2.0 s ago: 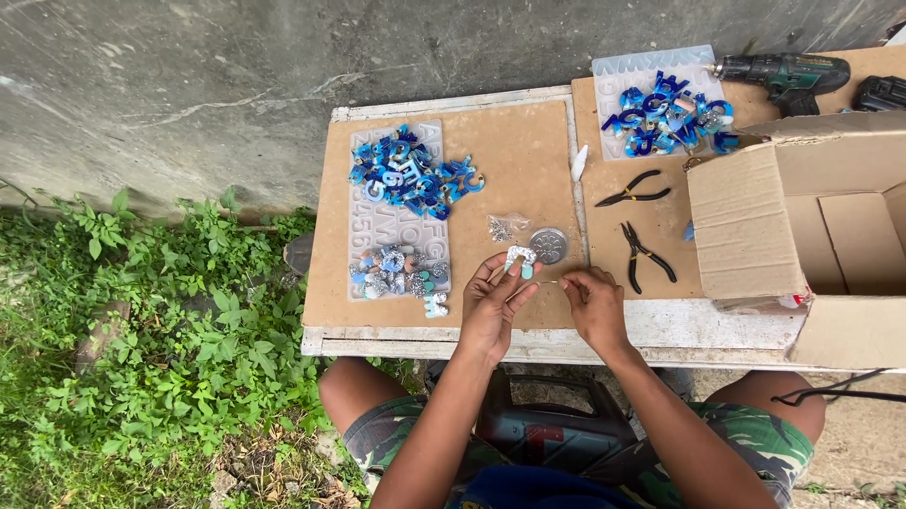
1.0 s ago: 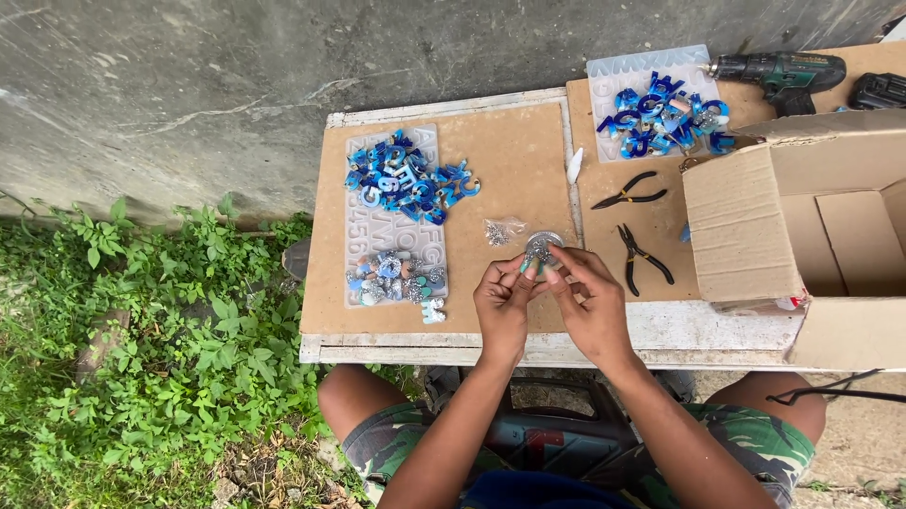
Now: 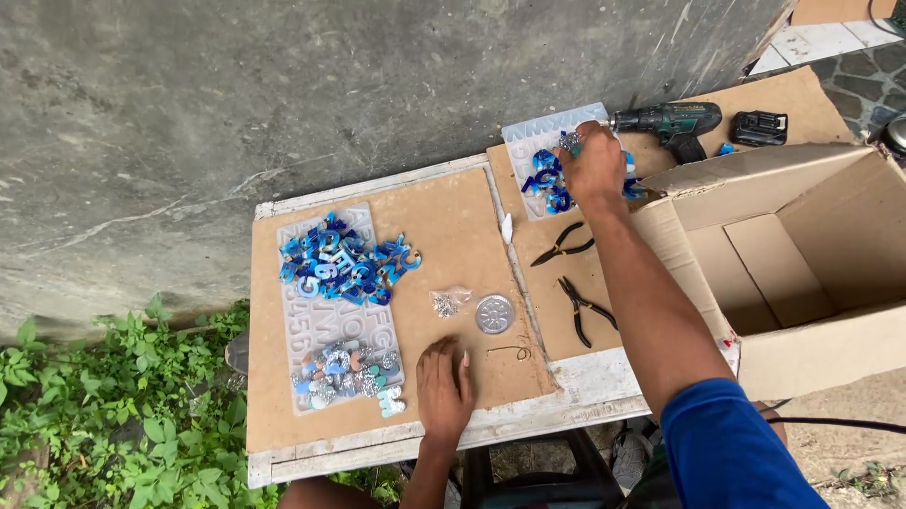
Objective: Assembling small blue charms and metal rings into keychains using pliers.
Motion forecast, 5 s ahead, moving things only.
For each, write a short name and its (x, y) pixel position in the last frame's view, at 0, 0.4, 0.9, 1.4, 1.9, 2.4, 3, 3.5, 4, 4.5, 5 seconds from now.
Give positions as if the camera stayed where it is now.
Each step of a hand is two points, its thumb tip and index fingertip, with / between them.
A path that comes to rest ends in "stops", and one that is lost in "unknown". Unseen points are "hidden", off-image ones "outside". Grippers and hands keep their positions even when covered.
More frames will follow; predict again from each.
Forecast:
light blue and silver glitter letter charm: (335, 362) (335, 362) (335, 362) (335, 362) (335, 362) (354, 347) (379, 327) (482, 366) (486, 383) stops
left hand: (465, 360)/(456, 342) (469, 358)/(456, 340) (472, 357)/(458, 344) (466, 358)/(458, 360) (463, 370)/(449, 359) (440, 362)/(436, 353) (464, 368)/(449, 354) (495, 380)/(483, 338) (464, 372)/(491, 347) (467, 376)/(488, 335) (456, 374)/(472, 339)
right hand: (557, 152)/(578, 135) (585, 162)/(623, 151) (601, 164)/(609, 141) (531, 326)/(526, 317) (416, 360)/(411, 339) (337, 366)/(321, 358) (380, 323)/(376, 313) (491, 371)/(478, 360) (491, 393)/(485, 374) (490, 395)/(489, 379) (495, 387)/(494, 371)

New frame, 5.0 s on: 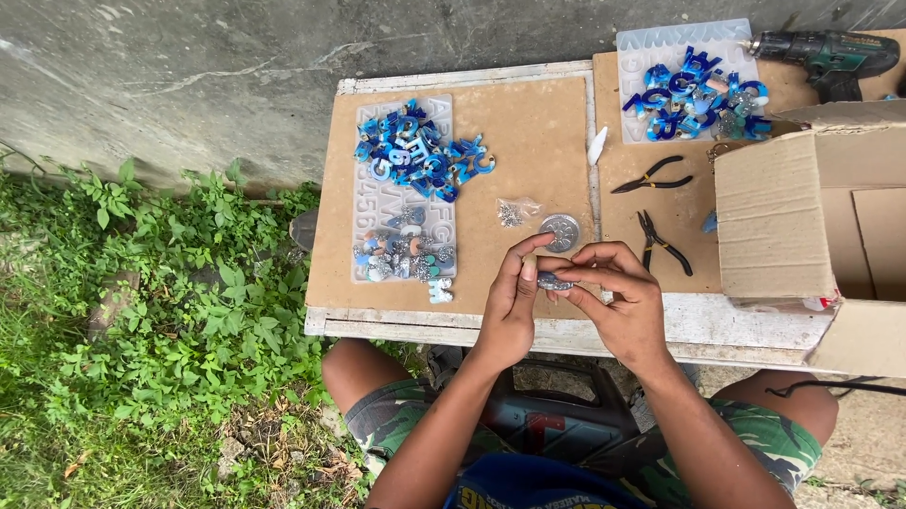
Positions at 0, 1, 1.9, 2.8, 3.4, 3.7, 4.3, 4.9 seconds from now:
left hand: (525, 265)/(548, 236) (530, 267)/(550, 242) (530, 267)/(553, 250) (532, 268)/(555, 257) (532, 266)/(546, 261) stops
right hand: (559, 289)/(563, 272) (565, 268)/(553, 262) (546, 288)/(550, 271) (545, 293)/(547, 275) (551, 291)/(543, 282) (553, 287)/(540, 282) stops

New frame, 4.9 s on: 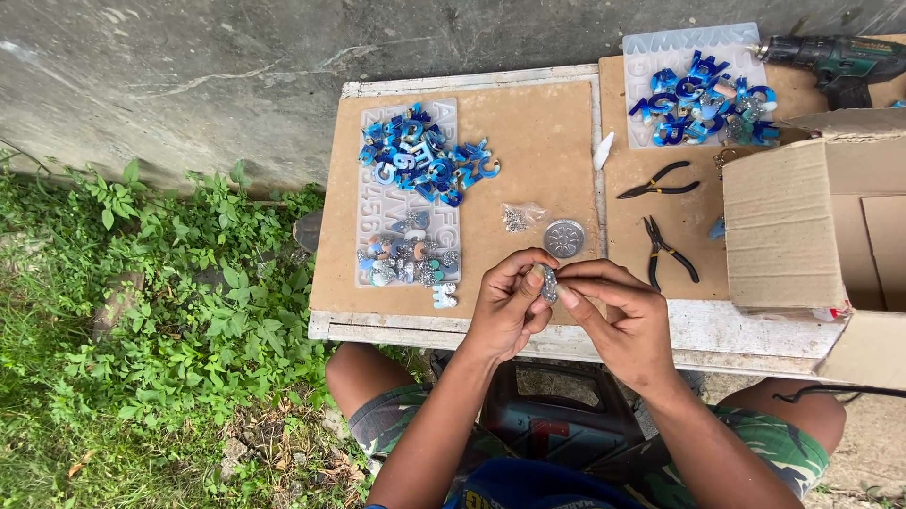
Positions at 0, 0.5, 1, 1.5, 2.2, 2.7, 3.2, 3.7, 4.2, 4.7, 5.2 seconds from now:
light blue and silver glitter letter charm: (548, 283) (488, 256) (489, 223) stops
small clear bag of metal eye screws: (522, 218) (522, 218) (522, 218) (503, 213) (508, 213) stops
left hand: (539, 271)/(553, 266) (475, 252)/(486, 248) (490, 221)/(491, 222) stops
right hand: (561, 292)/(550, 290) (552, 281)/(543, 263) (536, 214)/(532, 212) (521, 217)/(520, 217) (526, 212)/(521, 214) (521, 204)/(522, 210) (537, 199)/(537, 200) (537, 214)/(531, 212) (531, 213)/(530, 219) (529, 217)/(524, 220) (530, 216)/(521, 218)

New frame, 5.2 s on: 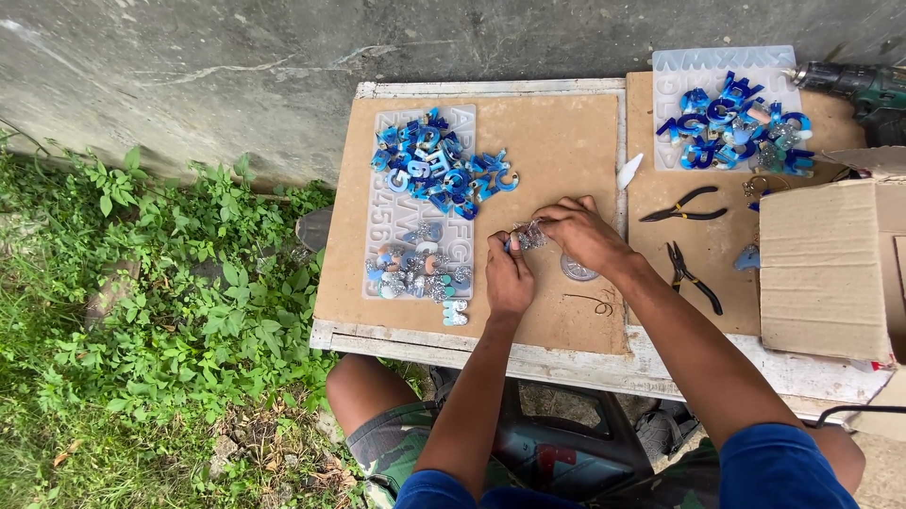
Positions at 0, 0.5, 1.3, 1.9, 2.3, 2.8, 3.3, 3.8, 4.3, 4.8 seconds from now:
right hand: (546, 235)/(537, 237) (542, 234)/(542, 232) (547, 230)/(552, 225) (552, 215)/(552, 215) (556, 212)/(554, 207) (557, 215)/(554, 206) (564, 208)/(565, 208) (601, 254)/(595, 253) (596, 270)/(597, 267) (593, 268)/(599, 268)

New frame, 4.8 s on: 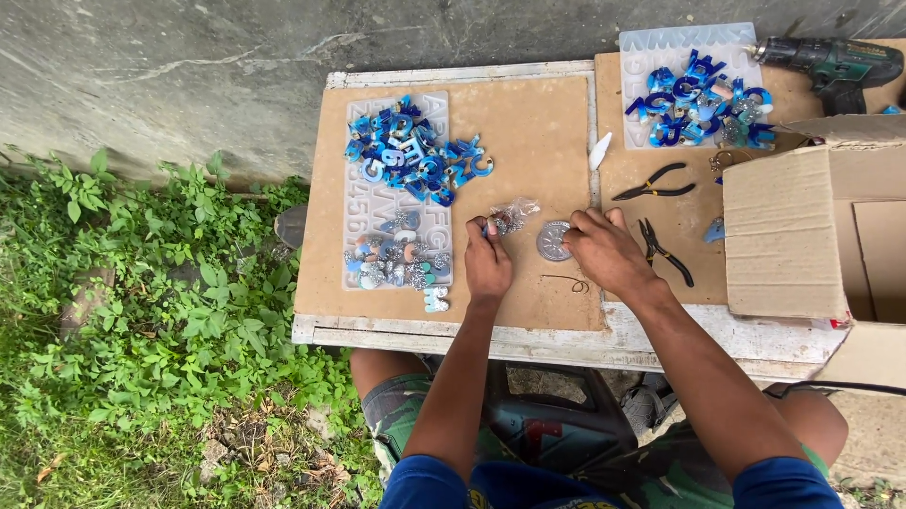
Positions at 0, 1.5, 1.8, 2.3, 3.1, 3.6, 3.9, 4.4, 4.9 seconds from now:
light blue and silver glitter letter charm: (486, 229) (564, 289) (567, 299) (563, 303) (565, 310) (564, 282) (558, 268) (552, 251) (557, 259)
left hand: (488, 227)/(488, 225) (542, 273)/(570, 264) (545, 285)/(573, 274) (544, 290)/(572, 279) (558, 306)/(569, 294) (568, 277)/(574, 269) (548, 269)/(559, 261) (538, 241)/(554, 237) (546, 244)/(558, 242)
right hand: (570, 248)/(575, 248) (598, 305)/(585, 319) (600, 310)/(591, 329) (595, 313)/(587, 331) (602, 307)/(587, 321) (588, 271)/(577, 284) (585, 262)/(572, 273) (591, 261)/(584, 250) (590, 257)/(579, 258)

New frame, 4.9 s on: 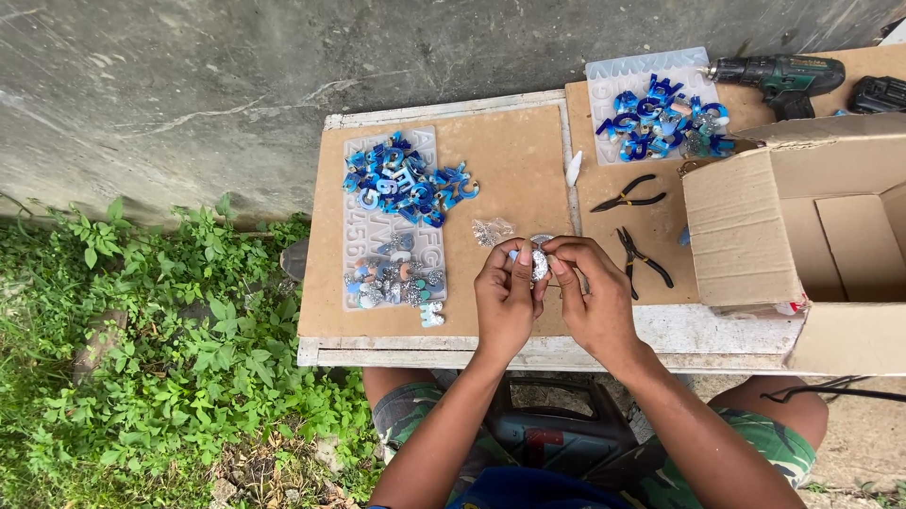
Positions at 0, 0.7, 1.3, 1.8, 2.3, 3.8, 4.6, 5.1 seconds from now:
light blue and silver glitter letter charm: (531, 263) (526, 262) (524, 253) (527, 260) (524, 249) (536, 254) (533, 253) (536, 242)
black-handled pliers with yellow trim: (637, 257) (637, 257) (637, 257) (632, 248) (636, 239) (572, 274) (575, 275) (574, 267)
left hand: (521, 251)/(533, 248) (522, 258)/(531, 252) (513, 245)/(523, 234) (518, 249)/(525, 238) (508, 243)/(531, 247) (515, 242)/(537, 258) (542, 258)/(543, 246) (499, 218)/(539, 245)
right hand: (559, 257)/(549, 260) (553, 259)/(543, 263) (583, 234)/(559, 239) (628, 265)/(648, 265) (626, 240)/(632, 255) (566, 284)/(575, 293) (570, 281)/(571, 298) (568, 265)/(569, 282)

